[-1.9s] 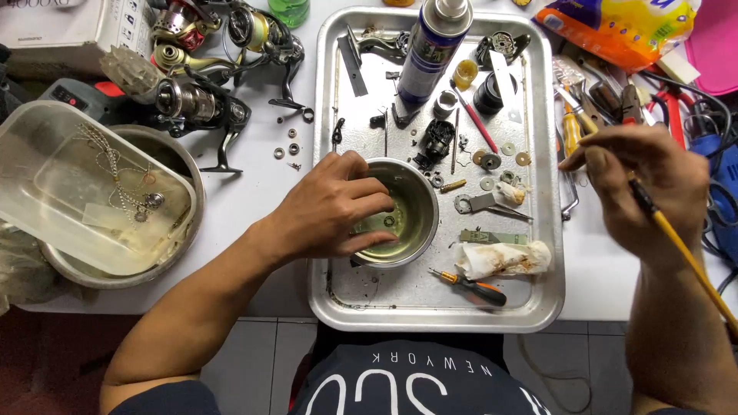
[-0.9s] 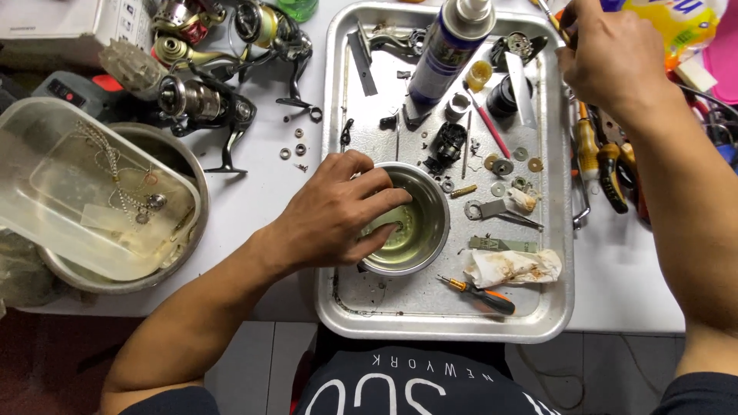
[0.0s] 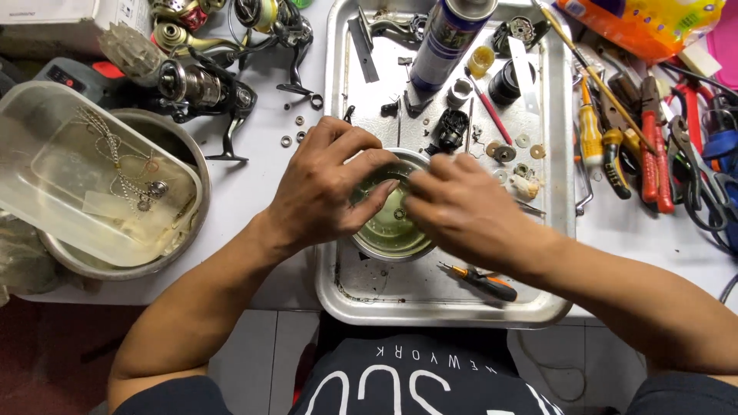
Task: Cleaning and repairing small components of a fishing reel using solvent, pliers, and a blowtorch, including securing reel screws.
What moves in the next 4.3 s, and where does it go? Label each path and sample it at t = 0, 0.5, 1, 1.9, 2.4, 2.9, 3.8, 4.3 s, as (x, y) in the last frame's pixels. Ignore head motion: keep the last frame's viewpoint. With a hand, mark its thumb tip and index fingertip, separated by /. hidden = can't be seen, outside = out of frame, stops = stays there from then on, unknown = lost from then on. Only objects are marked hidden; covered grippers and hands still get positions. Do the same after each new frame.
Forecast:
small metal ball bearing: (399, 214) (404, 204) (409, 192) (392, 185) (393, 189) (393, 190) (391, 174) (399, 183)
yellow-and-black needle-nose pliers: (616, 144) (616, 144) (616, 144) (616, 144) (616, 144) (616, 144) (616, 144) (626, 159)
left hand: (394, 180)/(393, 159) (391, 178)/(385, 157) (409, 208)/(412, 161) (393, 193)/(391, 130) (391, 195)/(391, 129) (394, 198)/(393, 130) (396, 174)/(404, 157) (402, 191)/(404, 167)
right hand: (408, 218)/(416, 206) (395, 211)/(409, 209) (409, 202)/(417, 175) (414, 235)/(416, 175) (423, 255)/(429, 178) (424, 262)/(436, 177) (436, 207)/(417, 190) (621, 136)/(628, 136)

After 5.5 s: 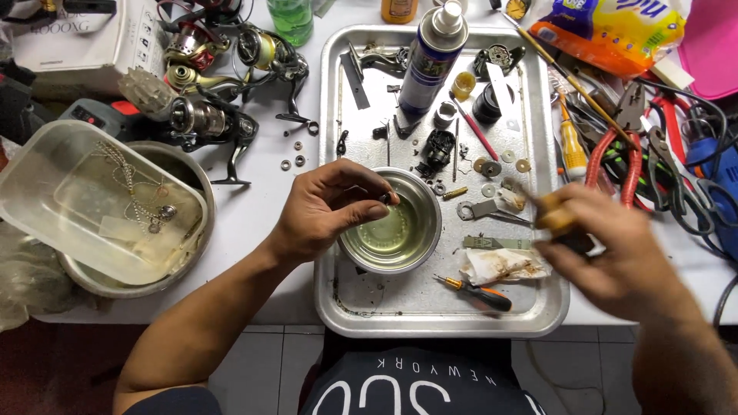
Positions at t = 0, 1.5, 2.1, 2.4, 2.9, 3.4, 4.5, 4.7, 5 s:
small metal ball bearing: (386, 199) (387, 208) (385, 206) (385, 205) (384, 210) (393, 211) (387, 223) stops
yellow-and-black needle-nose pliers: (557, 219) (463, 227) (460, 225) (460, 227) (457, 238) (478, 228) (475, 238) stops
left hand: (383, 214)/(384, 188) (390, 225)/(382, 214) (384, 221)/(378, 210) (382, 222)/(376, 211) (384, 225)/(371, 217) (390, 233)/(391, 203) (386, 237)/(383, 222) stops
right hand: (538, 249)/(547, 237) (457, 228)/(488, 237) (453, 229)/(477, 229) (452, 228)/(479, 230) (452, 263)/(473, 266) (489, 233)/(508, 235) (504, 225)/(522, 255) (490, 247)/(510, 249) (467, 248)/(522, 255)

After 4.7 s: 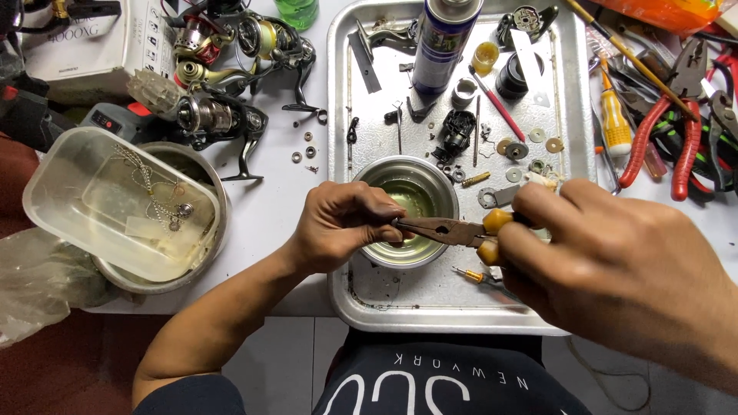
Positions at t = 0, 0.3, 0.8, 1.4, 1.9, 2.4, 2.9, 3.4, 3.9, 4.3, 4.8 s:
small metal ball bearing: (395, 220) (392, 219) (392, 221) (392, 217) (391, 211) (396, 216) (398, 209) (415, 223) (403, 227) hidden hidden
yellow-and-black needle-nose pliers: (489, 236) (485, 235) (488, 235) (487, 234) (484, 228) (486, 233) (484, 214) (484, 225) (486, 232) (486, 236) (481, 228)
left hand: (396, 238)/(392, 221) (391, 235)/(388, 217) (393, 239)/(388, 222) (389, 228)/(389, 214) (388, 226)/(389, 212) (393, 233)/(393, 214) (398, 225)/(395, 207) (411, 247)/(412, 206) (412, 240)/(395, 228) (408, 244)/(400, 232) (403, 228)/(389, 230)
right hand: (506, 245)/(529, 248) (477, 249)/(542, 255) (496, 250)/(528, 247) (494, 245)/(541, 234) (477, 236)/(533, 225) (489, 262)/(490, 246) (481, 214)/(508, 215) (484, 248)/(496, 247) (489, 257)/(497, 247) (485, 254)/(509, 246) (474, 226)/(505, 232)

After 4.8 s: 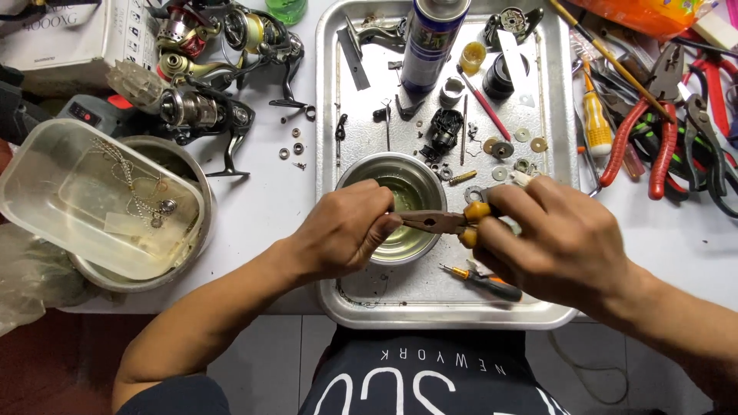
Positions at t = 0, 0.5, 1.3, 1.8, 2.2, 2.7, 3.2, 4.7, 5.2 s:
small metal ball bearing: hidden hidden hidden (375, 226) (381, 222) (394, 207) (389, 205) (394, 201) (387, 207)
yellow-and-black needle-nose pliers: (472, 224) (465, 232) (487, 198) (499, 199) (463, 242) (440, 253) (440, 252) (497, 244) (565, 175)
left hand: (395, 223)/(380, 226) (392, 230)/(386, 228) (366, 192)/(364, 230) (372, 242)/(390, 227) (379, 241)/(400, 219) (388, 211)/(410, 201) (390, 217)/(408, 209) (385, 197)/(397, 202) (379, 202)/(393, 210)
right hand: (465, 222)/(495, 228) (469, 255)/(480, 250) (496, 185)/(549, 199) (508, 211)/(520, 203) (485, 263)/(453, 264) (458, 273)/(423, 276) (454, 268)/(421, 267) (512, 253)/(508, 281) (566, 187)/(592, 199)

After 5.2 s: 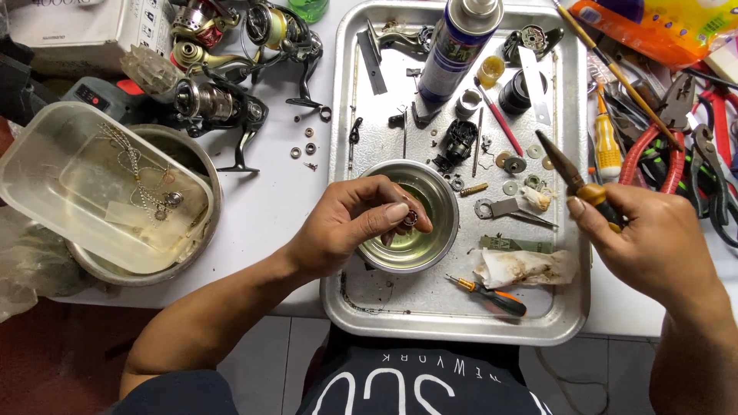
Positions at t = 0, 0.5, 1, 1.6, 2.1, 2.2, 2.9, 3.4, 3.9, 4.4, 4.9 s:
small metal ball bearing: (409, 218) (393, 203) hidden hidden hidden hidden (396, 212) (401, 212) (406, 212) (411, 212) (443, 228)
yellow-and-black needle-nose pliers: (586, 196) (584, 207) (541, 235) stops
stained white tissue: (525, 267) (525, 267) (525, 267) (525, 267) (525, 267) (525, 267) (573, 220) (456, 206) (449, 195) (508, 268) (508, 268)
left hand: (402, 212)/(414, 220) (390, 195)/(377, 208) (403, 207)/(390, 211) (412, 216)/(423, 189) (406, 201)/(415, 182) (412, 207)/(415, 182) (392, 184)/(405, 181) (458, 204)/(445, 196) (450, 213)/(442, 188) (408, 190)/(447, 144) (436, 213)/(483, 142)
right hand: (577, 206)/(601, 219) (578, 230)/(608, 176) (526, 259)/(539, 212) (581, 224)/(610, 188) (678, 180)/(700, 166) (565, 270)/(565, 241) (591, 231)/(591, 212) (475, 232)/(466, 185) (490, 215)/(480, 199) (552, 231)/(559, 211) (437, 232)/(446, 214)

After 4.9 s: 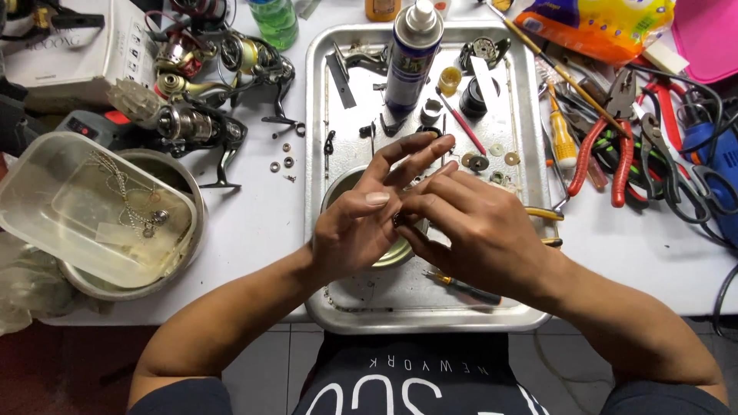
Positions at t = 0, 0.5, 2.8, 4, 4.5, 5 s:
small metal ball bearing: (398, 218) (434, 213) (396, 171) (515, 246) (435, 199) (437, 187)
blue gas blowtorch with brass head: hidden hidden (733, 124) (703, 218) (687, 221) (689, 218)
left hand: (385, 202)/(427, 140) (430, 224)/(441, 213) (392, 178)/(396, 166) (509, 259)/(513, 244) (431, 213)/(435, 198) (433, 198)/(436, 186)
right hand: (395, 223)/(401, 206) (432, 229)/(429, 219) outside outside outside outside

